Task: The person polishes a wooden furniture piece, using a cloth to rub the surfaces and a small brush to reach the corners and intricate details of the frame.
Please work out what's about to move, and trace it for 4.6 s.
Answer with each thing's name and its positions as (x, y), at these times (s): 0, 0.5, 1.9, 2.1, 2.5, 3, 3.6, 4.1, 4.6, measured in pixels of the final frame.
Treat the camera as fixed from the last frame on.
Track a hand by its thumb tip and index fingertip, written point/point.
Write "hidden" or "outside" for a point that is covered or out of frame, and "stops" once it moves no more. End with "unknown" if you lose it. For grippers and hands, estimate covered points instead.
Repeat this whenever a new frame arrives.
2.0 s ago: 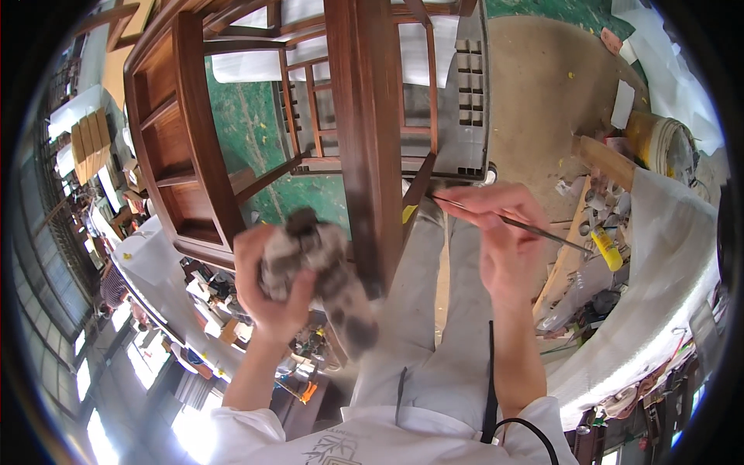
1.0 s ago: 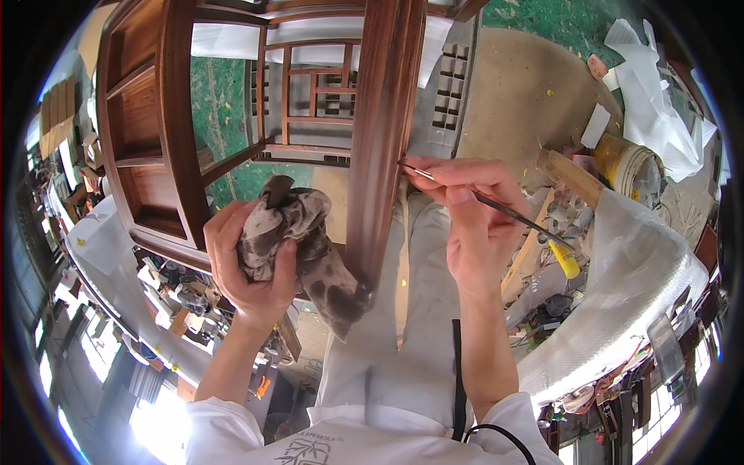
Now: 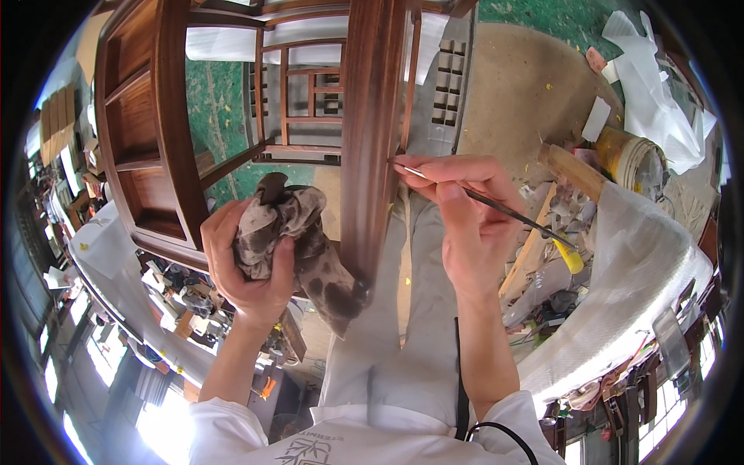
thin black-handled brush: (484, 200) (482, 215) (473, 246) (470, 246) (468, 256) (464, 266) (461, 275) (459, 275) (457, 282)
right hand: (438, 178)/(432, 172) (435, 193)/(427, 188) (424, 228)/(416, 224) (422, 230)/(414, 227) (420, 240)/(412, 239) (416, 253)/(410, 250) (414, 257)/(407, 258) (416, 260)/(406, 261) (414, 269)/(404, 267)

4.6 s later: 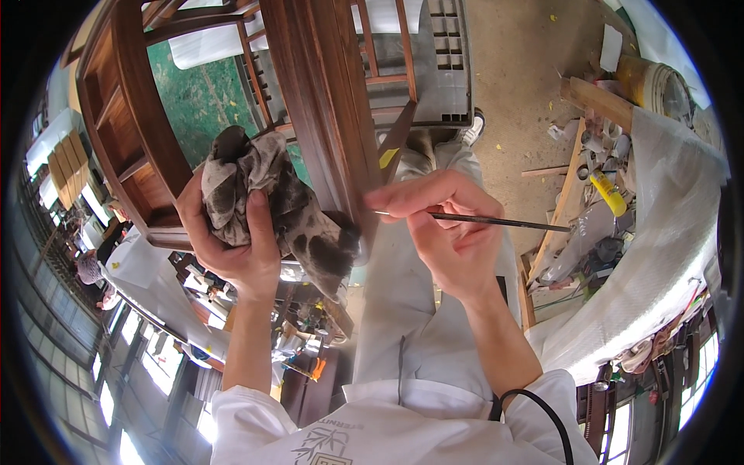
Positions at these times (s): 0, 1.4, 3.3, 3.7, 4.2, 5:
thin black-handled brush: (471, 219) (468, 243) (463, 254) (463, 254) (462, 261) (464, 252)
right hand: (416, 210)/(399, 207) (416, 232)/(400, 232) (415, 243)/(401, 245) (413, 245)/(402, 247) (413, 252)/(402, 254) (413, 243)/(399, 243)

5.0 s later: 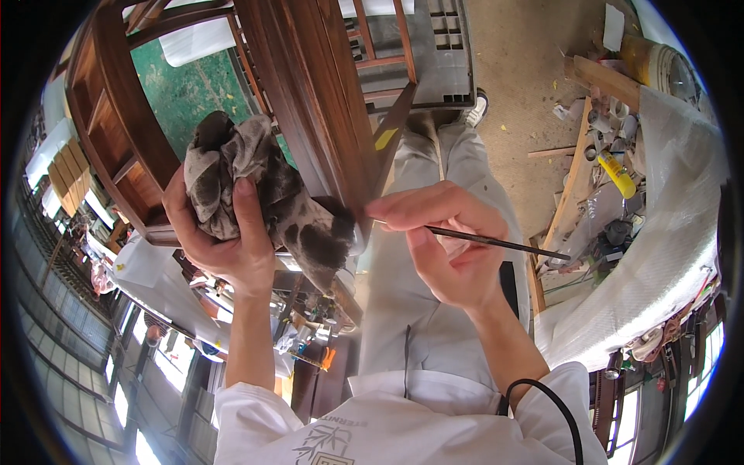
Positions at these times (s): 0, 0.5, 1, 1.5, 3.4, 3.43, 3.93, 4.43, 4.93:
stained grey-brown cloth: (255, 191) (255, 191) (317, 266) outside (256, 208) stops
thin black-handled brush: (471, 237) (471, 242) (531, 251) (571, 244) (444, 261) stops
right hand: (414, 229)/(398, 229) (415, 230)/(398, 232) (491, 241)/(480, 240) (542, 229)/(536, 225) (405, 236)/(398, 241) stops

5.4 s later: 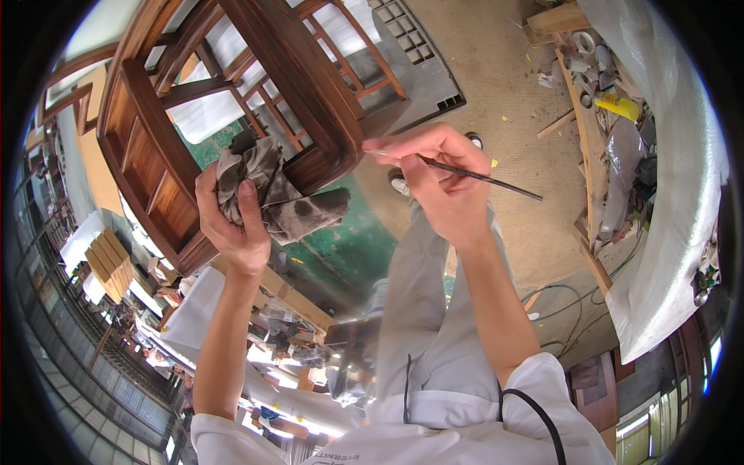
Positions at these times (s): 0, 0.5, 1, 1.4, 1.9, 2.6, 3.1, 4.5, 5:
stained grey-brown cloth: (270, 192) (269, 190) (269, 189) (269, 190) (280, 193) (277, 189) (281, 184) stops
thin black-handled brush: (455, 170) (454, 171) (454, 171) (455, 171) (505, 182) (498, 138) (445, 114) stops
left hand: (241, 181)/(224, 163) (241, 181)/(223, 163) (239, 182)/(224, 160) (239, 184)/(223, 162) (273, 195)/(238, 169) (264, 190)/(239, 163) (258, 185)/(234, 155) stops
right hand: (402, 160)/(394, 159) (403, 162)/(395, 162) (403, 161)/(394, 159) (402, 162)/(396, 161) (467, 171)/(460, 170) (454, 126)/(443, 123) (393, 119)/(379, 115) (390, 123)/(375, 120) (394, 116)/(378, 121)

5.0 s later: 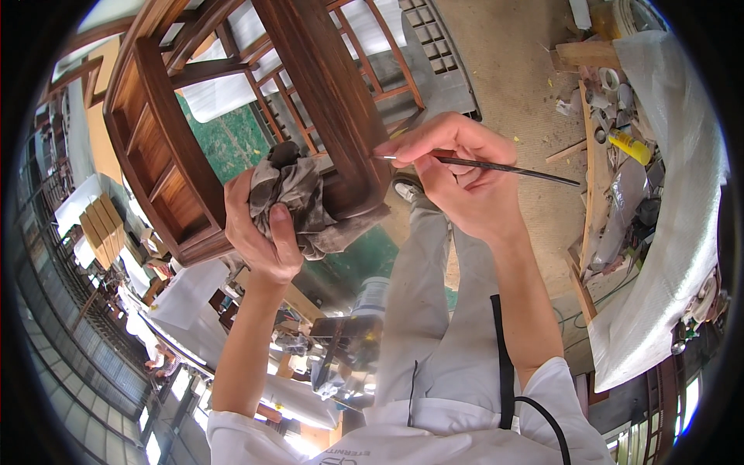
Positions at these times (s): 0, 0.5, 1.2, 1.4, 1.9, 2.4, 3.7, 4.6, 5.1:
thin black-handled brush: (479, 164) (479, 167) (482, 172) (482, 173) (485, 179) (485, 170) (484, 160) (485, 163) (487, 178)
left hand: (278, 201)/(255, 166) (279, 201)/(254, 166) (278, 204)/(253, 166) (278, 203)/(250, 166) (277, 204)/(250, 166) (284, 202)/(259, 165) (292, 200)/(268, 163) stops
right hand: (422, 154)/(407, 161) (417, 164)/(407, 159) (419, 170)/(410, 167) (420, 170)/(411, 168) (423, 178)/(415, 177) (414, 162)/(407, 157) (411, 147)/(396, 130) (419, 155)/(400, 138) (423, 163)/(402, 150)

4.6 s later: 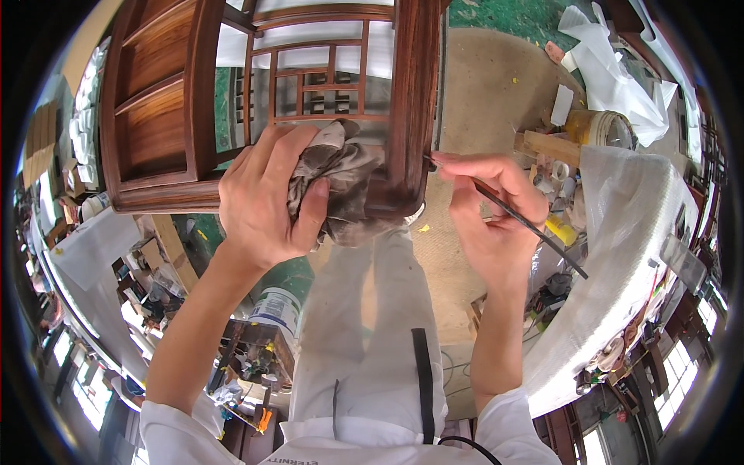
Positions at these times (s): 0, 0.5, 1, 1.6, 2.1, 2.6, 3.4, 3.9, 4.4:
thin black-handled brush: (510, 210) (508, 221) (509, 228) (509, 226) (513, 210) (521, 187) (523, 189) (514, 186) (517, 193)
right hand: (455, 186)/(455, 169) (454, 194)/(453, 178) (453, 197)/(455, 186) (456, 199)/(454, 186) (458, 185)/(456, 169) (470, 157)/(466, 144) (483, 177)/(477, 159) (469, 179)/(463, 159) (467, 182)/(463, 161)

